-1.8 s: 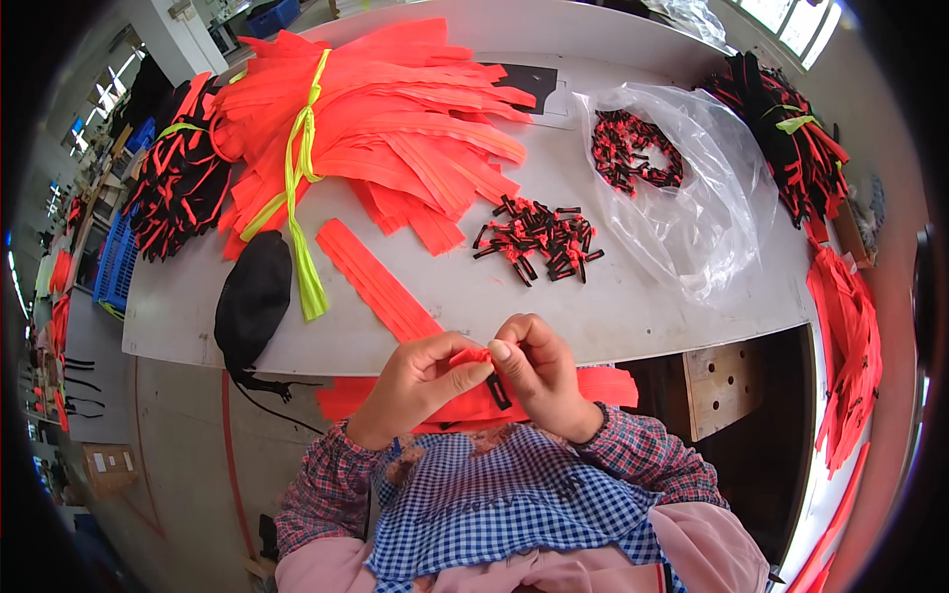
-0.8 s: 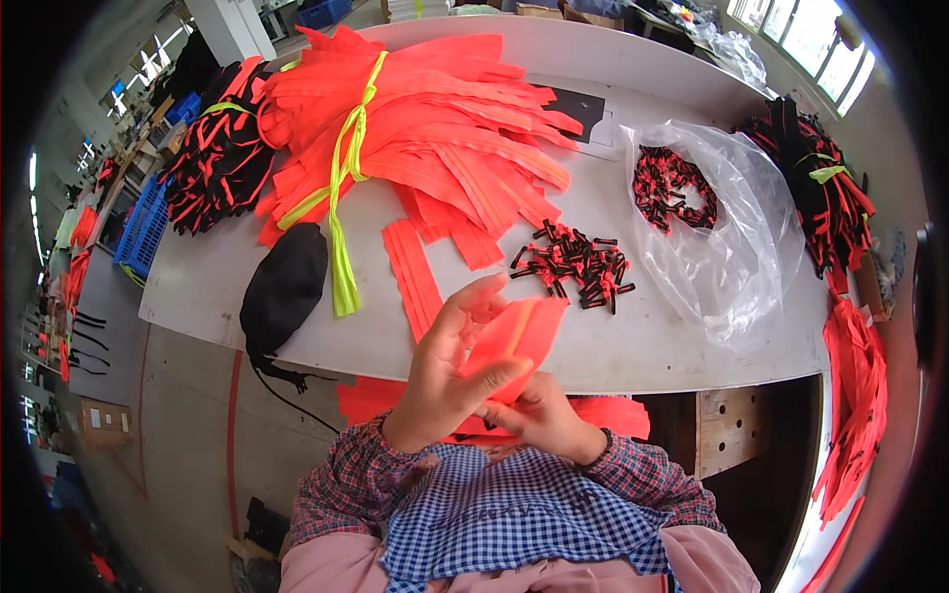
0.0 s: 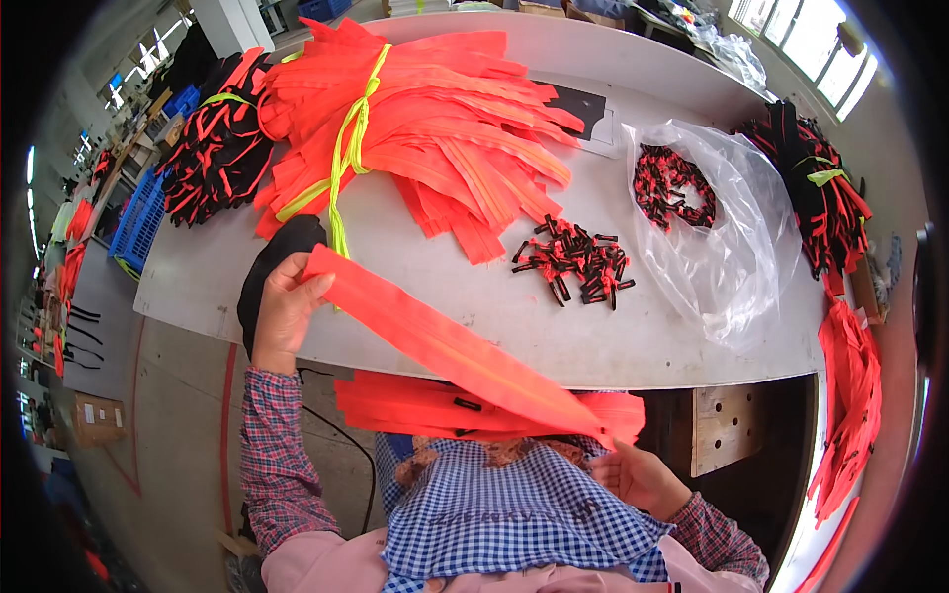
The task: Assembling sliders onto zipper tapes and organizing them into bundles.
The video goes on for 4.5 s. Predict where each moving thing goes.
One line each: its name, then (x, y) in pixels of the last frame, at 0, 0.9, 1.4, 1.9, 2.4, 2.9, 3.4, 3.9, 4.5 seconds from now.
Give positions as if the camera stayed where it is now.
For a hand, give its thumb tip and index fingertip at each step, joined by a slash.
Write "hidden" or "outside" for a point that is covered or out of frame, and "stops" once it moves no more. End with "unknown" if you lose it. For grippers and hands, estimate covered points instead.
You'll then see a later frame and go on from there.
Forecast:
neon orange zipper tape: (463, 356) (502, 404) (503, 402) (500, 399) (513, 403) (520, 406) (527, 407) (523, 408) (531, 409)
zipper slider with black pull: (611, 449) hidden hidden hidden (603, 416) (603, 417) hidden hidden hidden
zipper slider with black pull: hidden hidden hidden hidden (549, 257) (545, 353) (532, 373) (530, 375) (512, 380)
left hand: (327, 275)/(326, 262) (482, 364)/(484, 351) (480, 355)/(484, 346) (488, 349)/(489, 337) (455, 339)/(454, 322) (488, 344)/(489, 326) (508, 358)/(515, 341) (507, 359)/(512, 342) (498, 359)/(508, 333)
right hand: (612, 443)/(601, 458) (500, 368)/(494, 360) (496, 353)/(491, 367) (499, 330)/(491, 346) (546, 279)/(547, 276) (560, 323)/(552, 312) (535, 351)/(519, 337) (533, 356)/(519, 336) (528, 368)/(519, 367)

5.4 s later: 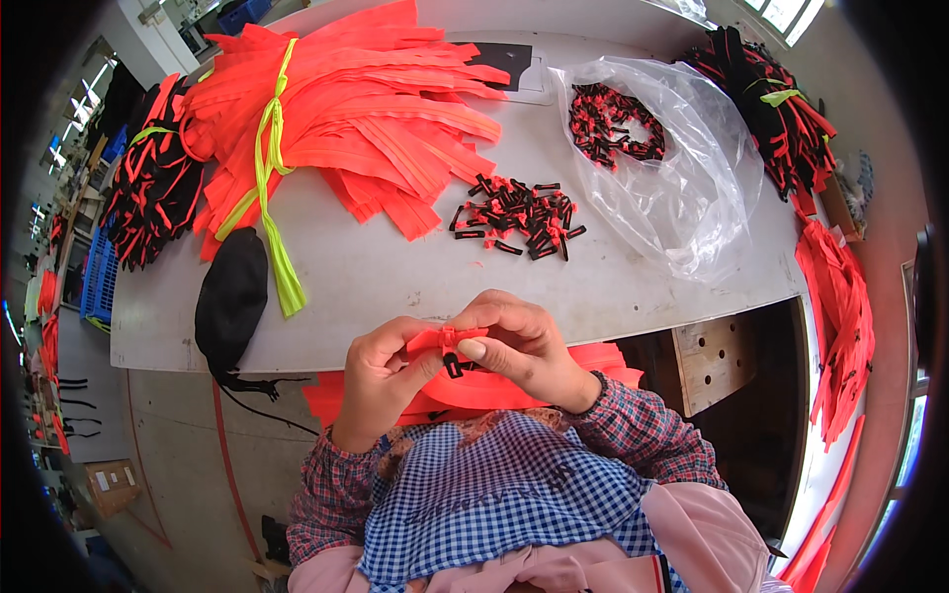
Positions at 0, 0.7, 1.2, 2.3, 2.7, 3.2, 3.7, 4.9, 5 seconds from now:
neon orange zipper tape: (474, 390) (467, 396) (470, 398) (496, 364) (588, 204) (491, 389) (426, 388) stops
zipper slider with black pull: (451, 357) (449, 370) (455, 372) (481, 328) (465, 365) (416, 415) stops
left hand: (445, 357)/(445, 329) (447, 375)/(449, 359) (454, 378)/(453, 363) (463, 319)/(463, 299) (457, 354)/(463, 331) (405, 385)/(396, 359) (264, 164)/(247, 156) (229, 173)/(217, 185) (230, 186)/(219, 198)
right hand: (463, 352)/(452, 337) (456, 386)/(452, 361) (461, 388)/(459, 365) (452, 280)/(460, 290) unknown

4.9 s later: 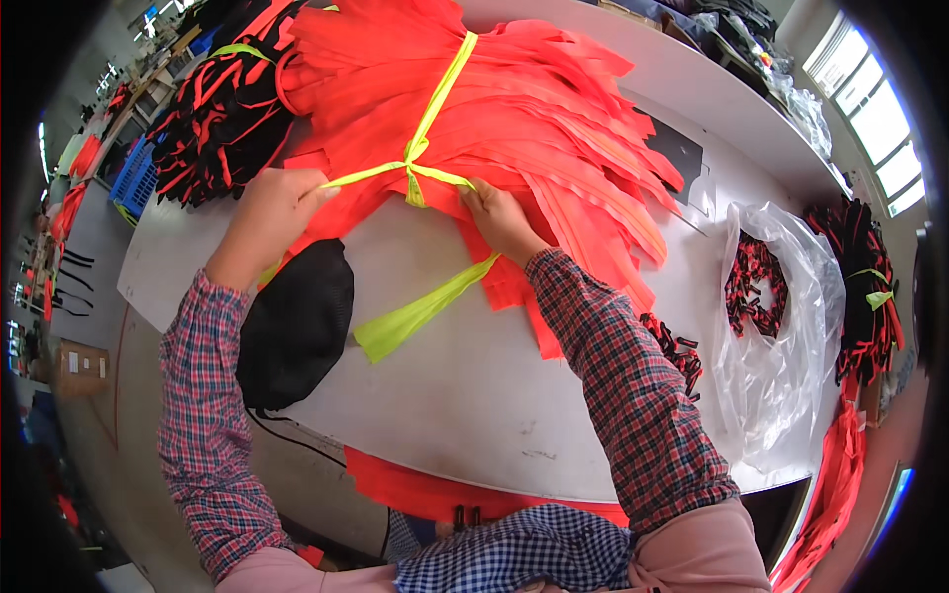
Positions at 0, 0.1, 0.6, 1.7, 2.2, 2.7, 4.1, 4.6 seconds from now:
neon yellow fabric tie: (412, 166) (408, 177) (421, 160) (404, 168) (407, 148) (424, 164) outside hidden
left hand: (335, 179)/(310, 186) (336, 210)/(312, 218) (385, 236)/(349, 251) (412, 99)/(415, 113) (383, 158)/(357, 186) (403, 153)/(412, 179) (312, 482)/(321, 438) (362, 419)/(355, 390)
right hand: (466, 186)/(470, 197) (455, 191)/(458, 199) (471, 174)/(472, 197) (395, 305)/(406, 325) (464, 204)/(469, 196) (433, 115)/(432, 138) outside unknown

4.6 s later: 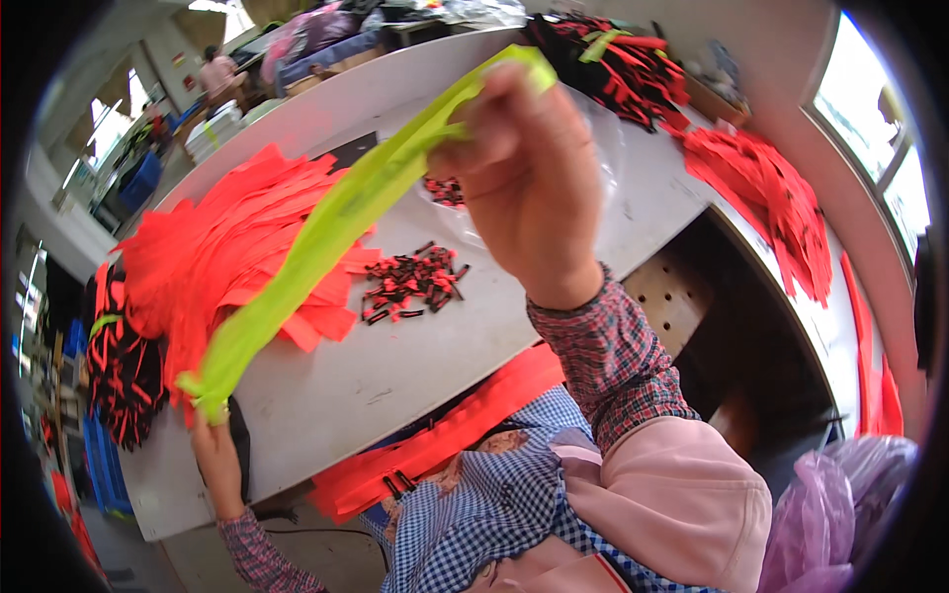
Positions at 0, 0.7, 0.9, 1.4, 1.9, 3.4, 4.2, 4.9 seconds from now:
neon yellow fabric tie: (338, 215) (702, 278) (702, 298) (663, 309) (627, 337) hidden hidden hidden
neon orange zipper tape: hidden hidden hidden hidden hidden hidden (298, 369) (347, 398)
left hand: (225, 409)/(223, 403) (569, 394)/(567, 366) (616, 374)/(614, 391) (618, 296)/(629, 316) (628, 317)/(621, 304) (351, 376)/(333, 349) (332, 381)/(338, 379) (439, 421)/(427, 405)
right hand: (506, 114)/(460, 84) (791, 177)/(778, 160) (760, 221)/(750, 214) (648, 330)/(636, 320) (625, 346)/(616, 345) (586, 318)/(581, 314) (391, 384)/(388, 353) (439, 389)/(434, 382)

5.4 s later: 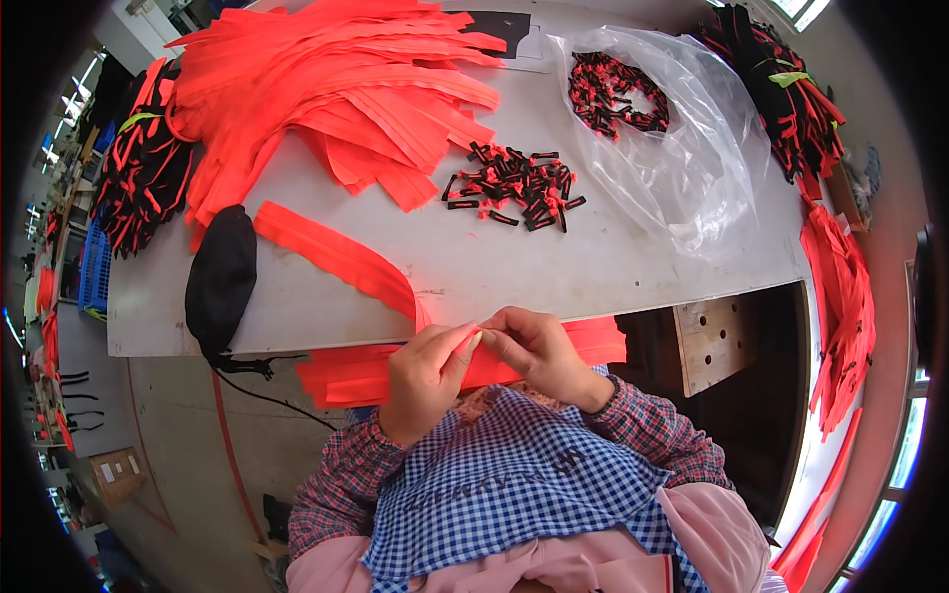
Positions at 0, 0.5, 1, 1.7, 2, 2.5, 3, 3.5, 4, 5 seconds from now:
neon orange zipper tape: (393, 286) (395, 284) (386, 278) (394, 282) (396, 283) (393, 290) (394, 289) (399, 277) (399, 275) (430, 271)
zipper slider with black pull: (500, 216) (500, 216) (503, 245) (488, 317) (487, 319) (491, 322) (493, 324) (497, 346) (464, 354) (483, 393)
left hand: (474, 341)/(472, 324) (465, 333)/(464, 314) (446, 328)/(437, 311) (469, 334)/(467, 317) (470, 336)/(474, 316) (473, 339)/(476, 319) (475, 342)/(476, 324) (465, 326)/(466, 308) (443, 327)/(455, 292) (464, 360)/(466, 336)
right hand: (485, 342)/(480, 339) (480, 279)/(473, 285) (499, 229)/(493, 224) (500, 313)/(478, 304) (502, 323)/(487, 308) (499, 322)/(486, 306) (502, 322)/(485, 312) (497, 309)/(484, 298) (486, 337)/(468, 342) (488, 374)/(478, 342)

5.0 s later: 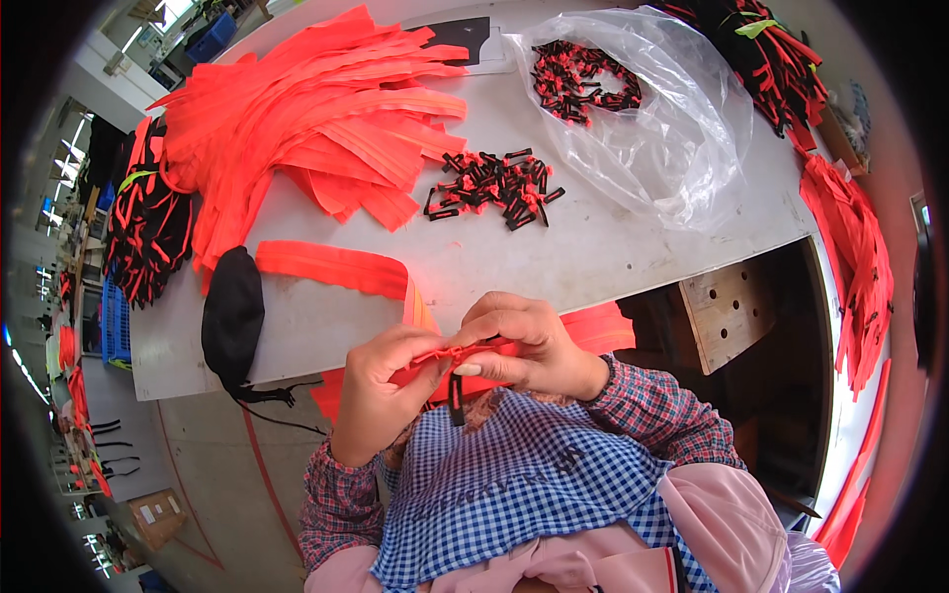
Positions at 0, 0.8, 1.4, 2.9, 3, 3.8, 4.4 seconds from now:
neon orange zipper tape: (400, 285) (395, 293) (388, 297) (372, 388) (378, 390) (455, 377) (442, 369)
zipper slider with black pull: (455, 393) (458, 372) (484, 385) (439, 371) (438, 373) (440, 364) (442, 356)
left hand: (446, 364)/(444, 341) (456, 376)/(456, 359) (468, 369)/(459, 353) (277, 315)/(268, 295) (310, 311)/(299, 286) (430, 349)/(430, 332) (392, 337)/(388, 321)
right hand: (466, 375)/(452, 345) (469, 389)/(460, 363) (468, 372)/(470, 358) (523, 332)/(518, 305) (493, 330)/(488, 299) (435, 319)/(442, 334) (501, 240)/(478, 221)

